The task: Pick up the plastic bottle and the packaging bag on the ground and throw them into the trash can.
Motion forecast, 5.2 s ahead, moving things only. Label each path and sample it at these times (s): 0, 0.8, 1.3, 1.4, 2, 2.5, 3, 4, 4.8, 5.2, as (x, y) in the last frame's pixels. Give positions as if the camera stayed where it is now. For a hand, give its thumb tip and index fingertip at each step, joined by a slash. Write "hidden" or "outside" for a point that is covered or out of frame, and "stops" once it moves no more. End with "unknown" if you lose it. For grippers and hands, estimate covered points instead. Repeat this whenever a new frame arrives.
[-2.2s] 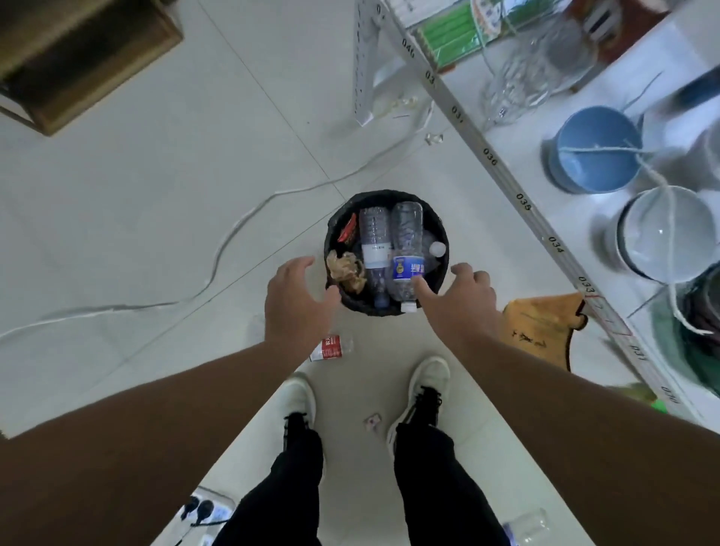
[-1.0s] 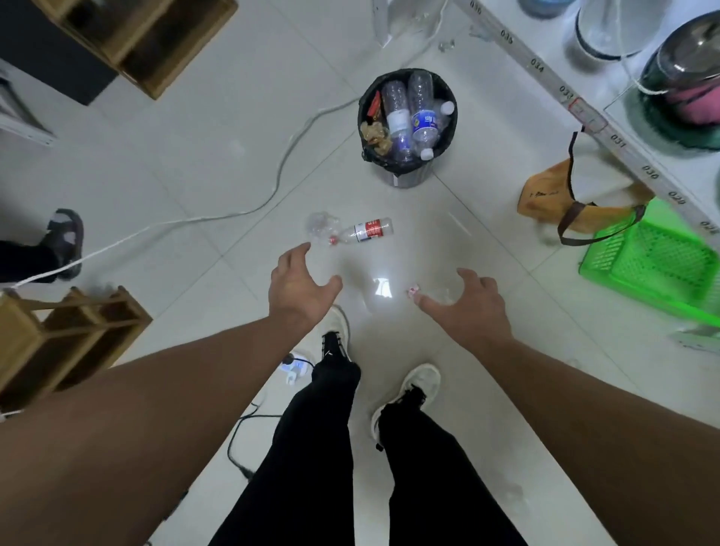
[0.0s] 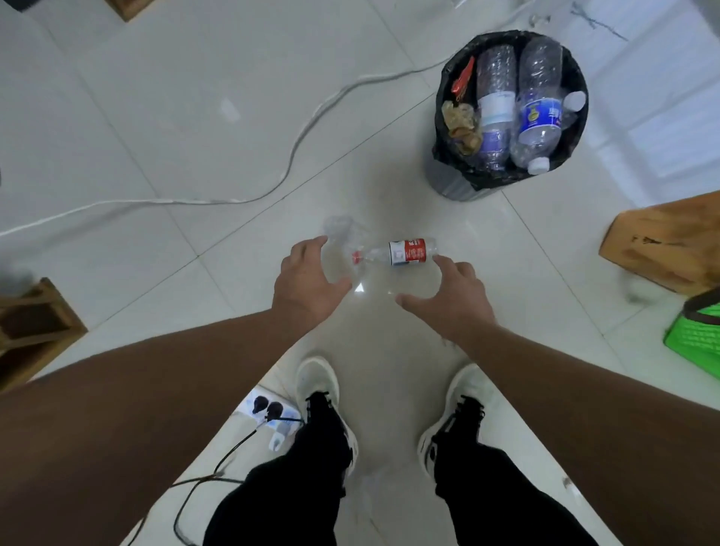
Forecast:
clear bottle with red cap and label: (397, 252) (397, 263) (443, 271) (465, 268) outside outside (657, 48) (498, 95) (512, 100) (512, 100)
crumpled clear plastic wrapper: (343, 234) (347, 243) (337, 277) (346, 274) (516, 266) (577, 155) (513, 62) hidden (469, 93) (469, 93)
left hand: (348, 277)/(323, 239) (345, 245)/(343, 243) (325, 258)/(329, 260) (332, 253)/(338, 256) (513, 227)/(525, 235) (571, 129)/(585, 113) (516, 18)/outside (476, 99)/(482, 83) (501, 56)/(483, 37) outside
right hand: (396, 294)/(434, 257) (402, 279)/(406, 253) (438, 300)/(460, 282) (459, 300)/(486, 281) (713, 315)/outside outside (634, 70)/(670, 87) (482, 105)/(525, 90) (599, 73)/(613, 101) outside

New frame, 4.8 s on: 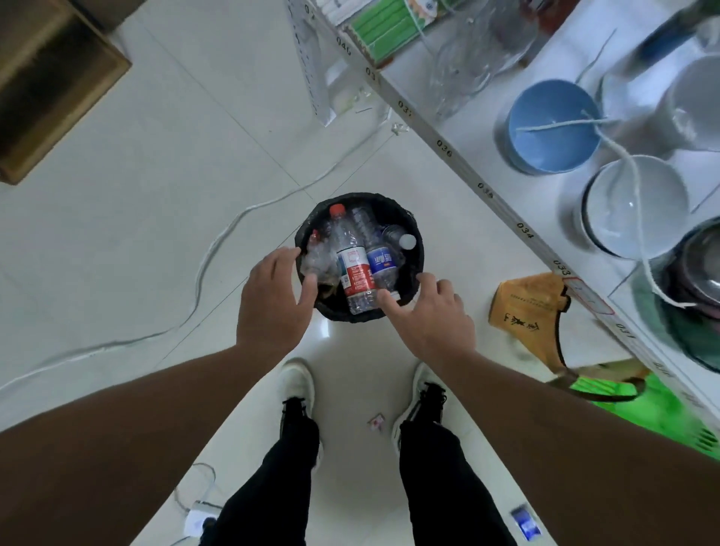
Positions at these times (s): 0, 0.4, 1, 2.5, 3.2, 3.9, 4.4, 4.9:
small clear plastic packet: hidden hidden hidden (430, 507) (395, 456) (435, 530) outside (366, 447)
left hand: (309, 276)/(297, 253) (366, 353)/(351, 302) outside (396, 507)/(430, 488) (394, 449)/(394, 450) (441, 522)/(422, 521) outside (331, 468)/(328, 457)
right hand: (382, 290)/(417, 280) (451, 373)/(501, 351) outside outside outside outside outside outside

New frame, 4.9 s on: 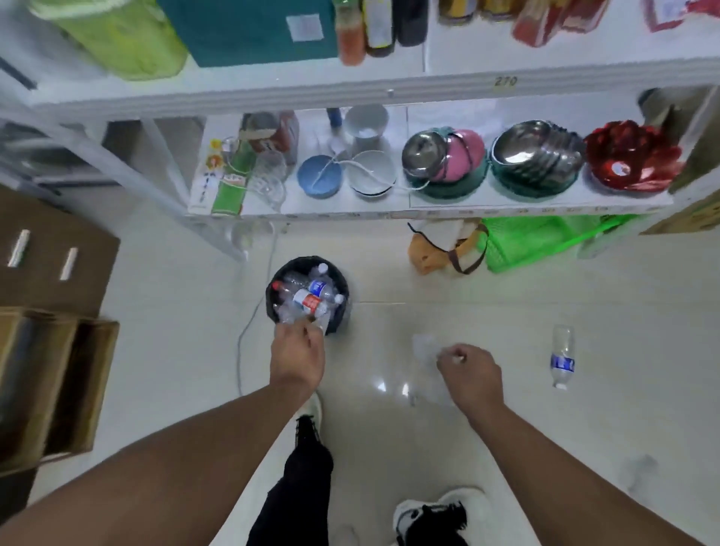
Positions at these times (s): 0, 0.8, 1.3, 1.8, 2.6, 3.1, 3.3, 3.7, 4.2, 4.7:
small clear plastic packet: (321, 322) (291, 283) (296, 284) (290, 281) (290, 281) (290, 281) (290, 281) (290, 281) hidden hidden
translucent white plastic bag: (430, 369) (319, 277) stops
left hand: (304, 328)/(309, 335) (287, 294)/(287, 288) (295, 283)/(288, 276) (275, 292)/(269, 285) (321, 305)/(318, 289) (412, 374)/(414, 341) (440, 416)/(443, 375) (437, 441)/(443, 402) (416, 411)/(428, 397) (420, 402)/(421, 400)
right hand: (442, 358)/(438, 361) (322, 277)/(325, 278) (319, 283)/(323, 282) (328, 286)/(321, 278) (363, 327)/(382, 311) (470, 430)/(510, 427) (484, 481)/(526, 479) (470, 508)/(505, 506) (447, 446)/(472, 447) (465, 437)/(483, 442)

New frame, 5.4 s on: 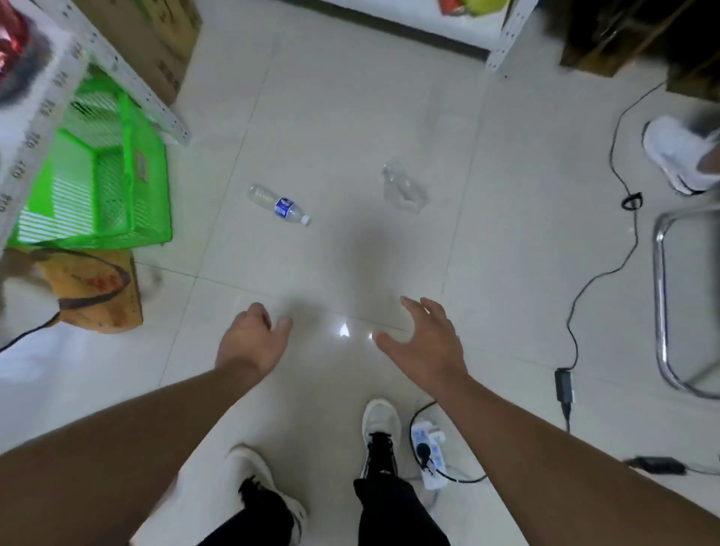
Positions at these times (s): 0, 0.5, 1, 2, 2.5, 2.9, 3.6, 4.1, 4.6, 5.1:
clear bottle with blue label: (279, 205) (279, 205) (279, 205) (280, 201) (267, 193) (185, 211) outside outside outside outside
crumpled clear plastic bag: (404, 187) (404, 187) (404, 187) (393, 188) (379, 176) (315, 91) (44, 367) outside outside outside
left hand: (284, 317)/(269, 331) (345, 256)/(319, 262) (275, 167)/(244, 182) (301, 198)/(278, 214) (287, 189)/(263, 207) (215, 189)/(190, 233) outside outside outside outside
right hand: (374, 330)/(402, 294) (456, 296)/(486, 262) (390, 167)/(423, 146) (386, 198)/(395, 174) (382, 164)/(383, 174) (318, 68)/(333, 88) (42, 366)/(73, 357) outside outside outside

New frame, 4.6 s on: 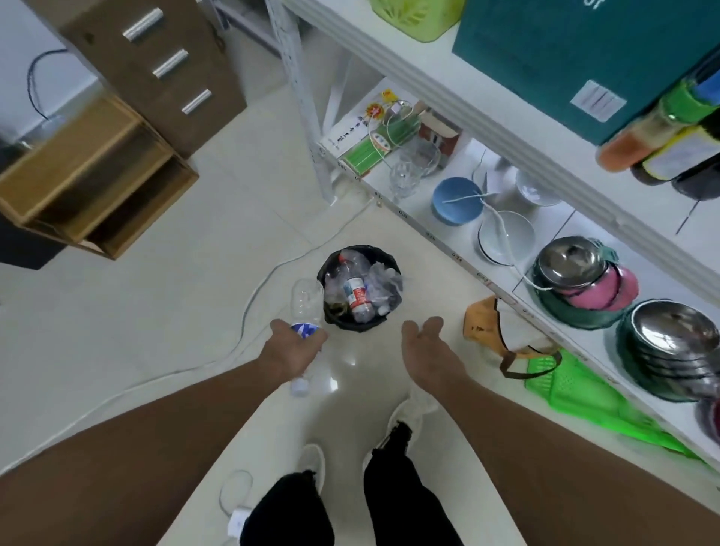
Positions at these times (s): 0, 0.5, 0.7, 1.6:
clear bottle with blue label: (305, 326) (318, 285) (323, 284) (341, 274)
crumpled clear plastic bag: (421, 394) (388, 284) (372, 276) (379, 269)
left hand: (325, 330)/(293, 334) (327, 288)/(308, 295) (330, 287)/(314, 294) (343, 280)/(321, 273)
right hand: (419, 347)/(414, 329) (401, 294)/(399, 281) (384, 284)/(386, 276) (382, 281)/(381, 284)

